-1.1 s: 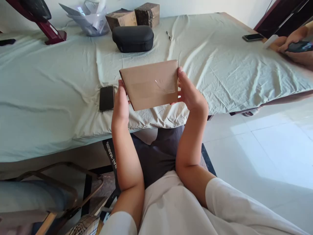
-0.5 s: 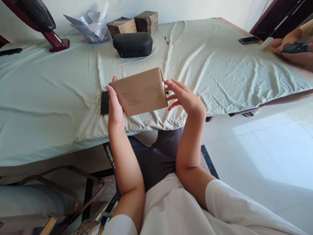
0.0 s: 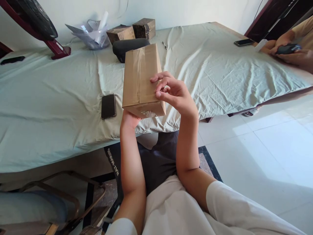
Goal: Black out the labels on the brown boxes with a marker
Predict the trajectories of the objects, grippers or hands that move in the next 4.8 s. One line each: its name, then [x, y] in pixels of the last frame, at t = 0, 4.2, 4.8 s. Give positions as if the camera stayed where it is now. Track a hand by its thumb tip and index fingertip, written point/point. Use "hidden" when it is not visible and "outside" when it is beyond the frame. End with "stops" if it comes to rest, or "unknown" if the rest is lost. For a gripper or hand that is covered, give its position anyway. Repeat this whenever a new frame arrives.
brown cardboard box with scribbled corner: [142, 80] [141, 88] [146, 86]
right hand: [153, 93]/[156, 95] [158, 106]/[152, 78] [159, 104]/[156, 78]

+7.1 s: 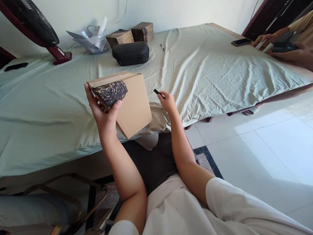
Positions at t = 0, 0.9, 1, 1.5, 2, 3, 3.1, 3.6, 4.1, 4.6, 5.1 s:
brown cardboard box with scribbled corner: [122, 102] [131, 104] [132, 104] [124, 97] [122, 98] [124, 91] [123, 90] [125, 92] [124, 93] [122, 95] [122, 95]
black marker pen: [161, 95] [175, 85] [185, 79] [175, 103] [170, 102] [182, 80] [172, 90] [165, 108] [162, 105] [156, 101] hidden
black marker cap: [156, 91] [157, 100] [157, 100] [157, 100] [157, 100] [157, 100] [157, 100] [157, 100] [155, 99] [153, 99] hidden
right hand: [158, 95]/[157, 94] [166, 80]/[166, 75] [170, 74]/[170, 73] [146, 92]/[151, 93] [146, 94]/[149, 95] [177, 72]/[172, 71] [168, 84]/[167, 82] [166, 110]/[159, 110] [163, 107]/[159, 104] [156, 102]/[157, 101] unknown

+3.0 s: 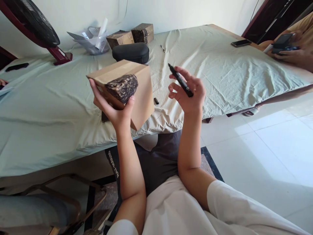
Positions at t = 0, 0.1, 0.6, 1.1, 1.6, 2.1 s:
black marker pen: [181, 81] [171, 91] [165, 109] [161, 106] [156, 101] hidden
left hand: [133, 99]/[92, 80] [130, 98]/[88, 85] [131, 97]/[88, 90] [123, 103]/[92, 94] [122, 105]/[88, 92] [121, 102]/[86, 93]
right hand: [177, 73]/[171, 72] [168, 85]/[166, 83] [165, 110]/[159, 110] [163, 108]/[159, 104] [156, 102]/[157, 102] unknown

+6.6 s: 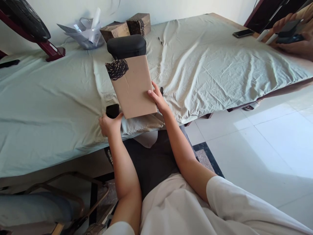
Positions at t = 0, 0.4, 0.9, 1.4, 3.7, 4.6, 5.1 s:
left hand: [123, 114]/[111, 114] [119, 108]/[111, 107] [119, 103]/[121, 95] [124, 104]/[124, 90] [105, 99]/[115, 92] [94, 96]/[120, 96] [122, 106]/[110, 82]
right hand: [147, 89]/[150, 80] [147, 90]/[149, 81] [148, 89]/[149, 81] [155, 86]/[149, 82] [164, 78]/[152, 77] [161, 80]/[156, 76] [165, 73]/[149, 82]

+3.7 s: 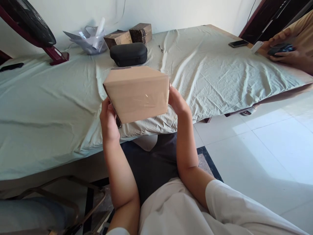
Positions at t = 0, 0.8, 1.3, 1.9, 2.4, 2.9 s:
brown cardboard box with scribbled corner: [138, 93] [132, 87] [137, 96] [130, 73] [128, 80] [140, 83]
left hand: [108, 104]/[117, 97] [98, 101]/[121, 101] [124, 111]/[113, 88] [131, 113]/[122, 100] [112, 102]/[118, 102] [130, 111]/[122, 95]
right hand: [164, 84]/[153, 84] [161, 87]/[156, 83] [165, 80]/[150, 88] [157, 89]/[149, 80] [145, 98]/[141, 71] unknown

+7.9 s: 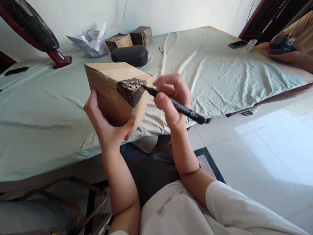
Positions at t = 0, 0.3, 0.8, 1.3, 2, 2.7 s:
brown cardboard box with scribbled corner: [119, 96] [120, 97] [124, 99] [122, 100] [124, 101] [130, 101]
black marker pen: [174, 104] [178, 113] [178, 110] [170, 107] [176, 102] [181, 95]
left hand: [137, 120]/[94, 89] [135, 122]/[103, 88] [138, 125]/[111, 89] [137, 124]/[113, 90] [137, 127]/[116, 91] [136, 130]/[111, 95]
right hand: [157, 92]/[153, 88] [146, 107]/[149, 106] [148, 108]/[151, 108] [147, 108]/[149, 109] [150, 98]/[151, 101] [154, 97]/[157, 100]

